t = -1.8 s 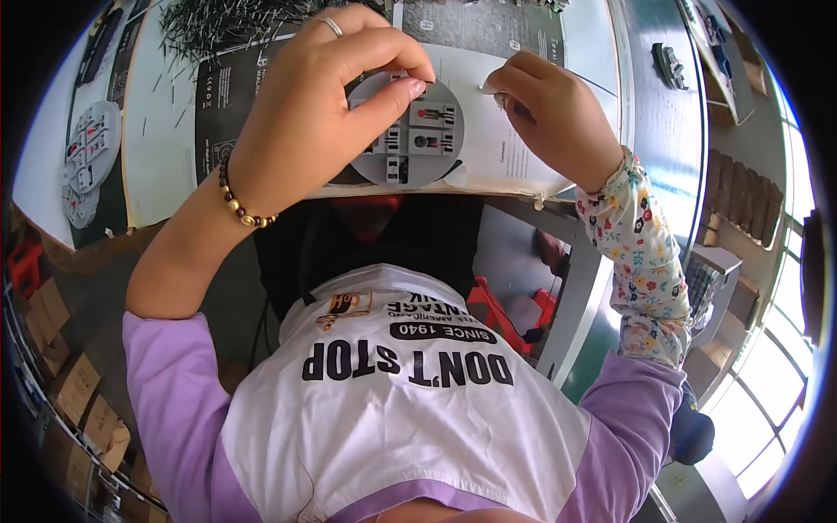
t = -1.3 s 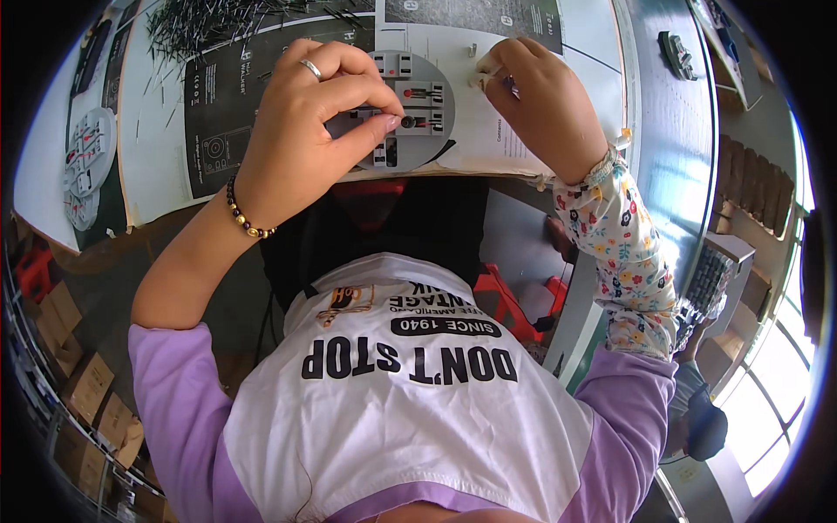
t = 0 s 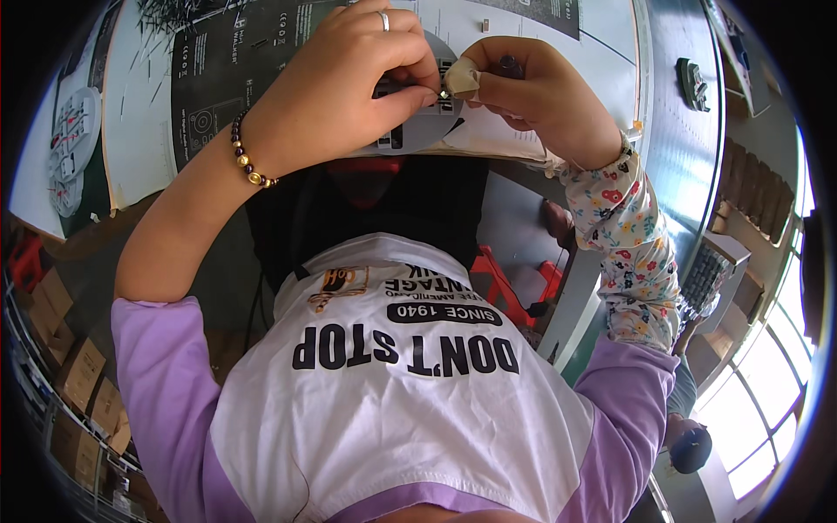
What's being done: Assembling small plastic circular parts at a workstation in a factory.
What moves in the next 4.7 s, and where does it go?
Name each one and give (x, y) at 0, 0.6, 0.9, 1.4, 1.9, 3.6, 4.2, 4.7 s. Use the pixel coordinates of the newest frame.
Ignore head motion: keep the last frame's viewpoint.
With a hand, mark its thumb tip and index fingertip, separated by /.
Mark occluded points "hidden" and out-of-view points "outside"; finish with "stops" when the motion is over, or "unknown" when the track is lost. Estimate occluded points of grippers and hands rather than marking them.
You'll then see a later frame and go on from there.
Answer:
grey round plastic socket plate: (408, 94) (408, 94) (408, 94) (408, 94) (408, 94) (651, 292) hidden hidden
grey round plastic socket plate: hidden hidden hidden hidden hidden hidden (641, 321) (599, 139)
thin screwdriver: (507, 65) hidden hidden hidden (497, 80) hidden hidden hidden
left hand: (433, 92)/(428, 78) (404, 134)/(419, 106) (406, 142)/(425, 106) (407, 142)/(431, 97) (412, 147)/(453, 100) (544, 158)/(599, 132) (568, 196)/(588, 190) (560, 172)/(593, 82)
right hand: (465, 86)/(459, 85) (475, 120)/(453, 94) (477, 144)/(453, 105) (478, 141)/(461, 96) (675, 40)/outside (664, 298)/(664, 293) (632, 315)/(632, 314) (634, 149)/(645, 116)

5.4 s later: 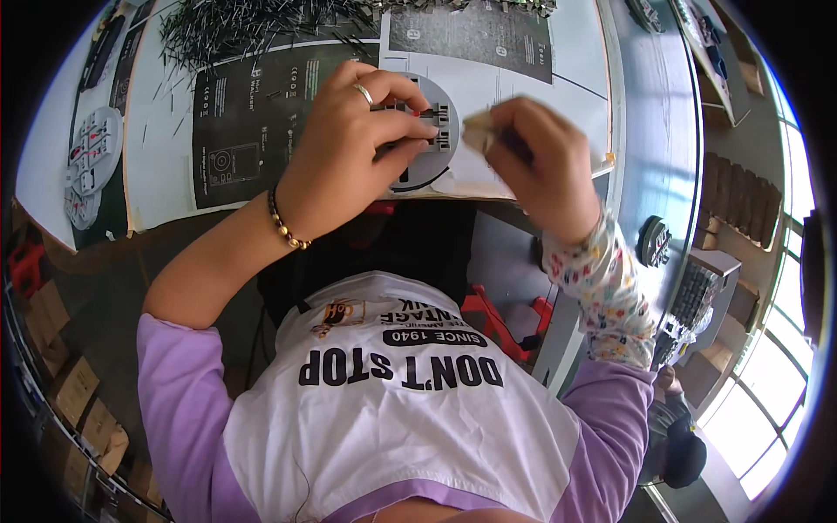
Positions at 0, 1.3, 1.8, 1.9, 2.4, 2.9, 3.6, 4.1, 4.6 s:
left hand: (409, 145)/(423, 125) (418, 147)/(414, 133) (430, 133)/(410, 128) (433, 135)/(411, 129) (423, 139)/(410, 127) (424, 150)/(409, 135) (396, 189)/(421, 152) (312, 29)/(309, 23) (296, 37)/(300, 31)
right hand: (483, 144)/(480, 119) (475, 154)/(474, 136) (469, 152)/(464, 134) (470, 151)/(466, 134) (474, 148)/(474, 131) (475, 156)/(467, 138) (474, 190)/(445, 148) (534, 149)/(517, 115) (422, 21)/(398, 7)

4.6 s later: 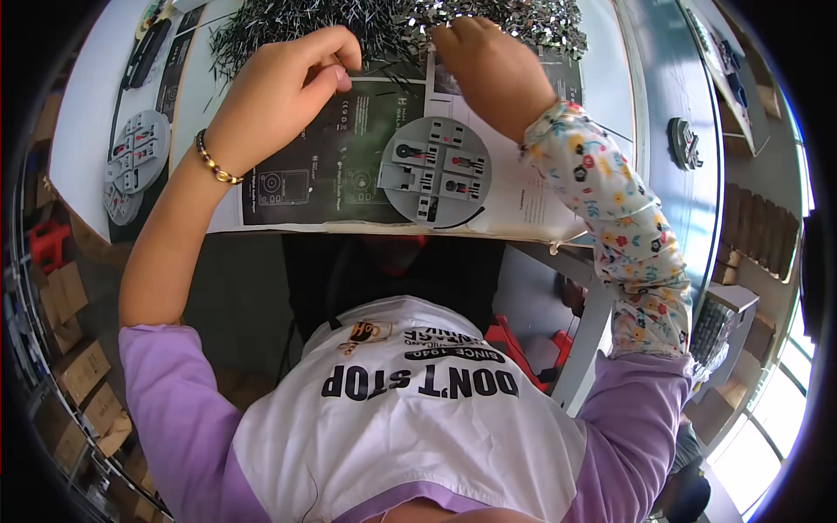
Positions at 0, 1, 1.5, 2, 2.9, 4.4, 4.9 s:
thin screwdriver: hidden (534, 185) (533, 176) (545, 167) (522, 148) (504, 191) (477, 189)
left hand: (343, 72)/(346, 66) (425, 177)/(432, 167) (428, 176)/(444, 172) (429, 169)/(439, 163) (465, 173)/(466, 152) (431, 228)/(463, 195) (436, 226)/(477, 200)
right hand: (458, 61)/(436, 45) (525, 176)/(515, 156) (530, 173)/(527, 154) (510, 174)/(510, 158) (502, 173)/(486, 163) (616, 159)/(570, 164) (574, 119)/(536, 173)

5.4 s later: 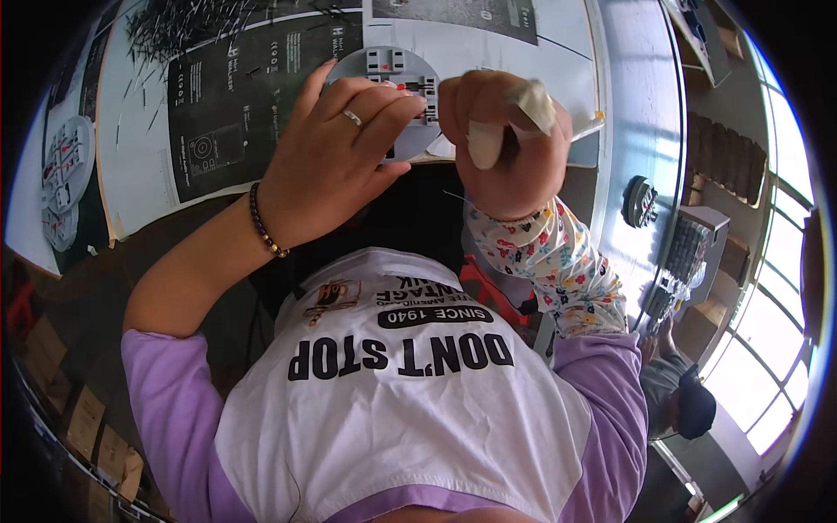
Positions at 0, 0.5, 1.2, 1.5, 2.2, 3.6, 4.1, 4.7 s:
grey round plastic socket plate: (388, 99) (635, 206) hidden hidden hidden hidden hidden hidden
grey round plastic socket plate: (638, 201) (634, 212) (632, 216) (542, 55) (66, 141) stops
grey round plastic socket plate: hidden hidden (573, 350) (627, 223) (429, 95) stops
thin screwdriver: (619, 217) (666, 266) hidden hidden hidden (545, 85) (512, 173) (503, 144)
left hand: (390, 164)/(422, 104) (613, 240)/(671, 222) (614, 227)/(644, 196) (513, 106)/(546, 12) (236, 92)/outside (435, 65)/(428, 47) (432, 119)/(421, 110) (427, 119)/(419, 108)
right hand: (524, 116)/(480, 118) (666, 249)/(658, 232) (590, 356)/(592, 356) (645, 204)/(647, 189) (490, 2)/outside (480, 80)/(479, 54) (481, 149)/(472, 126) (477, 124)/(472, 106)

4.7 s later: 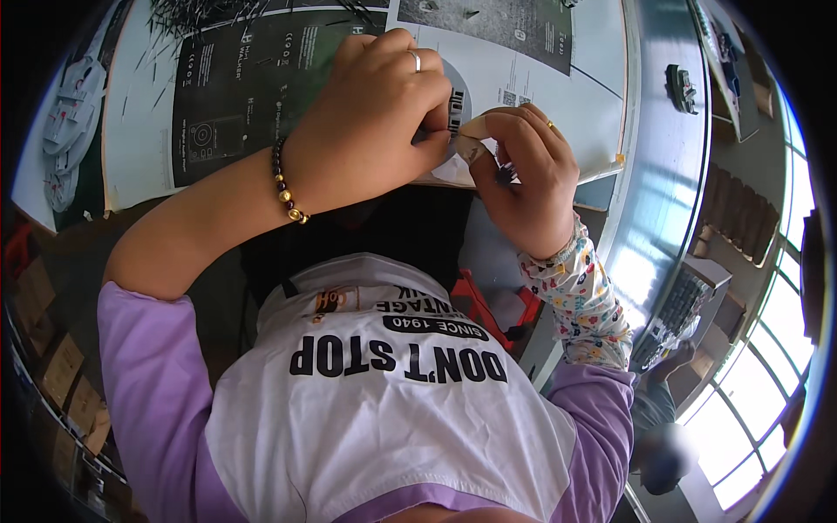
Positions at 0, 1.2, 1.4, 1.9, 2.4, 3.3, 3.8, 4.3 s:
thin screwdriver: (506, 171) hidden hidden hidden hidden (494, 116) (494, 132) (492, 150)
right hand: (483, 145)/(479, 125) (484, 177)/(465, 120) (473, 178)/(460, 122) (492, 156)/(472, 124) (471, 126)/(465, 111) (473, 129)/(472, 114) (484, 147)/(469, 128) (472, 132)/(469, 117)

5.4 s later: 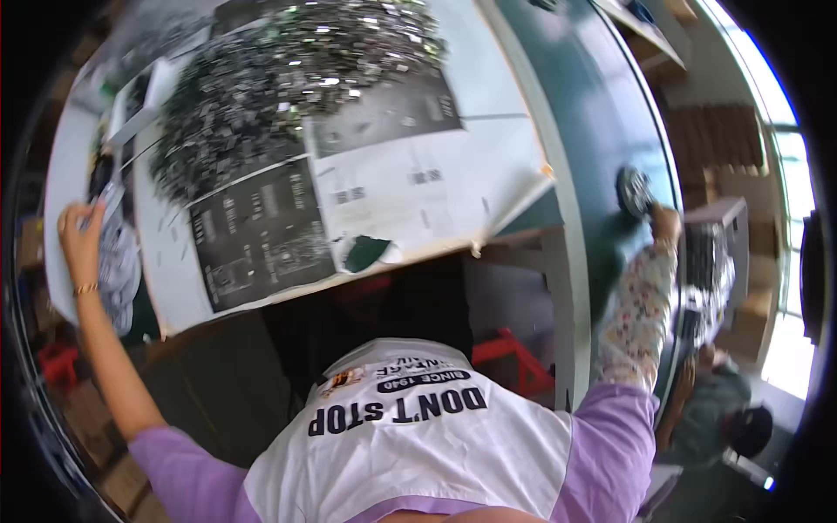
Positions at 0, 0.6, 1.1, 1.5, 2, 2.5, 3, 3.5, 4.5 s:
grey round plastic socket plate: (107, 209) (354, 233) (341, 229) (351, 196) (344, 190) (332, 211) (338, 192) (347, 187) (360, 206)
left hand: (88, 213)/(79, 220) (349, 237)/(338, 178) (348, 226)/(332, 177) (382, 215)/(369, 164) (375, 171)/(360, 145) (353, 198)/(344, 180) (344, 222)/(335, 185) (354, 209)/(360, 190) (367, 224)/(353, 227)
right hand: (640, 194)/(642, 200) (390, 150)/(372, 136) (389, 135)/(381, 126) (399, 128)/(390, 118) (392, 99)/(385, 91) (380, 181)/(362, 153) (408, 221)/(393, 212) (403, 242)/(383, 233) (405, 216)/(400, 207)

